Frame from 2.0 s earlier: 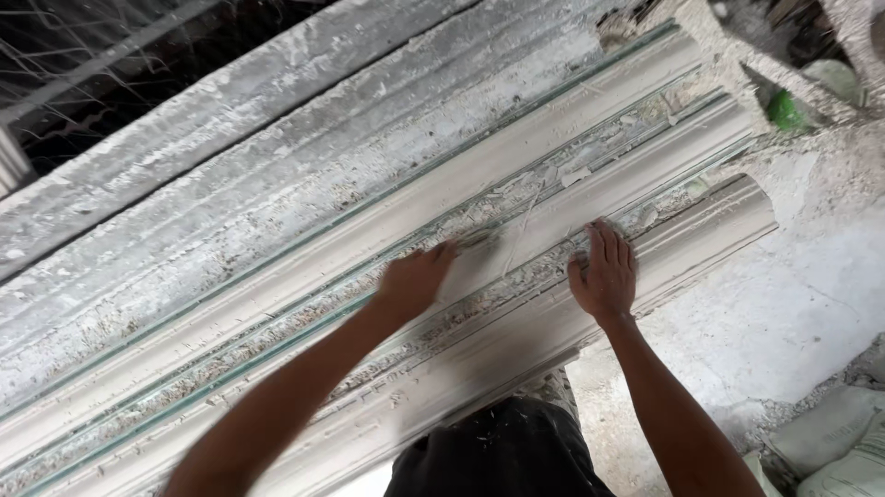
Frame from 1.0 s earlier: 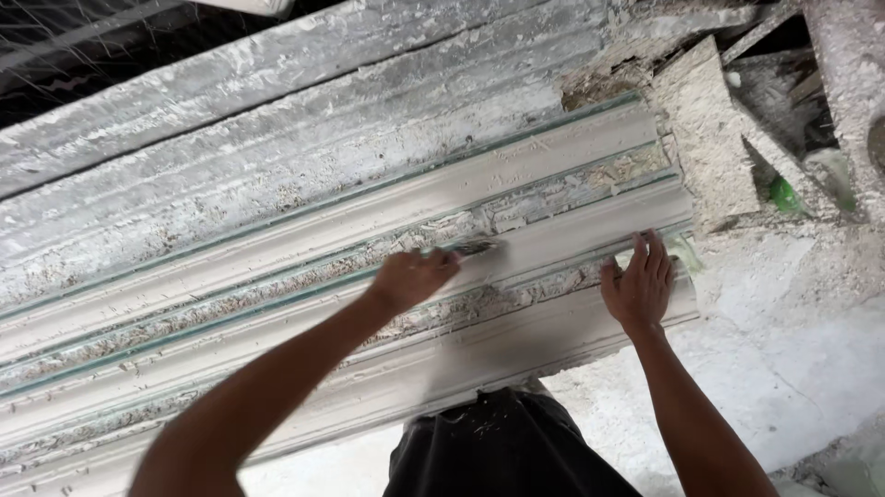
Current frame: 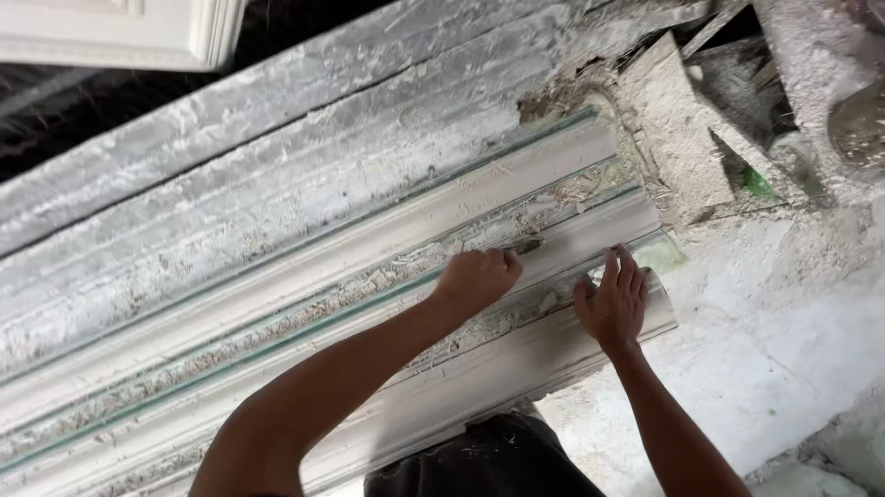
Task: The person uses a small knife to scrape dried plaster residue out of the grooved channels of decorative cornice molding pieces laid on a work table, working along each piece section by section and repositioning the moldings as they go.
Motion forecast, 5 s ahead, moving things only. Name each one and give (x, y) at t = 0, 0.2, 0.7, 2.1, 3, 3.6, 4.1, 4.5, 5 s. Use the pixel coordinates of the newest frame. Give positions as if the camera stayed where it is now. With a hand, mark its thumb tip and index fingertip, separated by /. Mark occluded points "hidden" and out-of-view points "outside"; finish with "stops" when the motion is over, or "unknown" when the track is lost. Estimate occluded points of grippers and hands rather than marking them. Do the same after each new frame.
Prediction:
small scraping knife with purple handle: (521, 248) (441, 283) (442, 272) (543, 243) (498, 236) (592, 191) (526, 221) (389, 383) outside
left hand: (488, 270)/(501, 252) (421, 301)/(436, 284) (424, 294)/(430, 278) (514, 264)/(532, 246) (480, 256)/(479, 243) (586, 205)/(583, 202) (507, 242)/(505, 225) (401, 411)/(381, 396) outside
right hand: (583, 280)/(612, 249) (580, 281)/(608, 251) (581, 279)/(606, 248) (592, 273)/(625, 239) (598, 269)/(627, 233) (599, 264)/(624, 227) (605, 261)/(625, 227) (598, 241)/(603, 223) (281, 420)/(296, 416)

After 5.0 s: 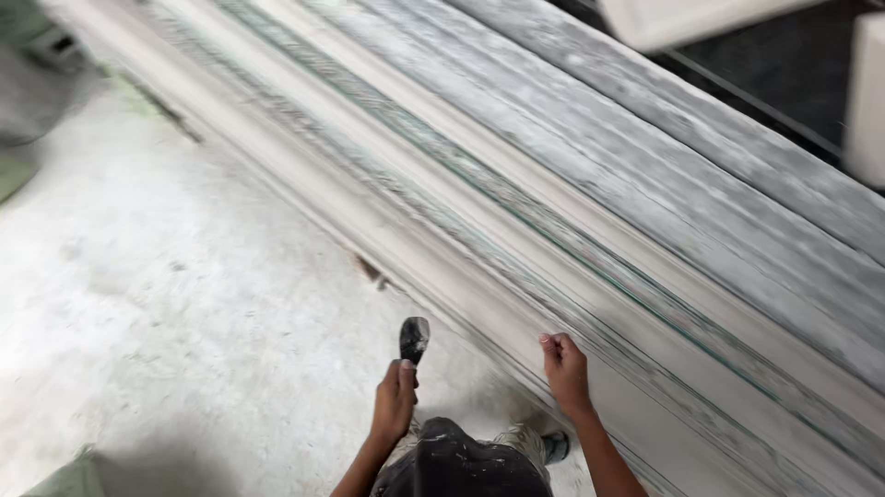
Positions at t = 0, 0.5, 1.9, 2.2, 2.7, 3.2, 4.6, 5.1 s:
small scraping knife with purple handle: (411, 351) (306, 320) (214, 73) (235, 77) (231, 78) (211, 61) (190, 33) (227, 59)
left hand: (407, 359)/(415, 379) (293, 309)/(314, 319) (177, 65)/(180, 41) (223, 75)/(228, 64) (220, 76)/(221, 66) (209, 66)/(207, 60) (166, 31)/(185, 33) (206, 49)/(225, 62)
right hand: (543, 338)/(543, 347) (372, 287)/(379, 301) (204, 75)/(223, 71) (227, 78)/(242, 71) (219, 73)/(232, 73) (187, 50)/(204, 47) (324, 170)/(347, 168) (326, 167)/(350, 169)

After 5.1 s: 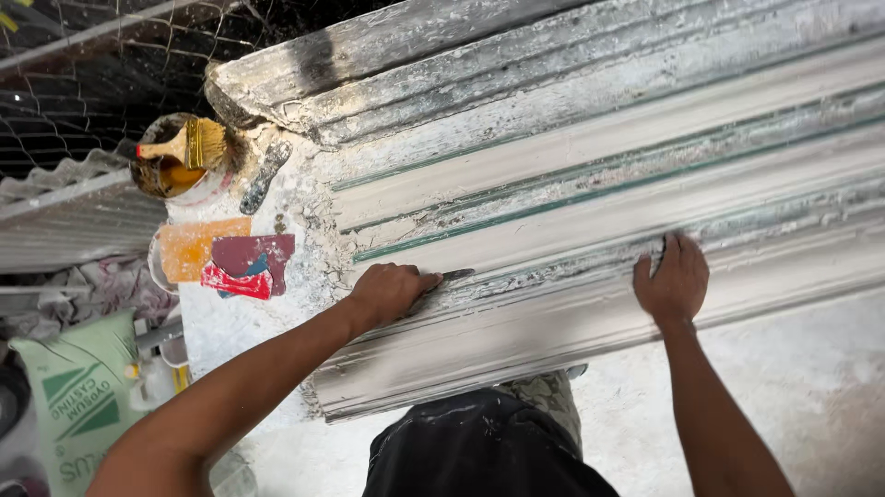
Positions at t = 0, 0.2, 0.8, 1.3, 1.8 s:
small scraping knife with purple handle: (444, 277) (419, 285) (424, 289) (475, 276) (553, 255)
left hand: (420, 292)/(441, 281) (379, 314)/(408, 288) (408, 307)/(424, 285) (445, 294)/(470, 276) (522, 270)/(537, 257)

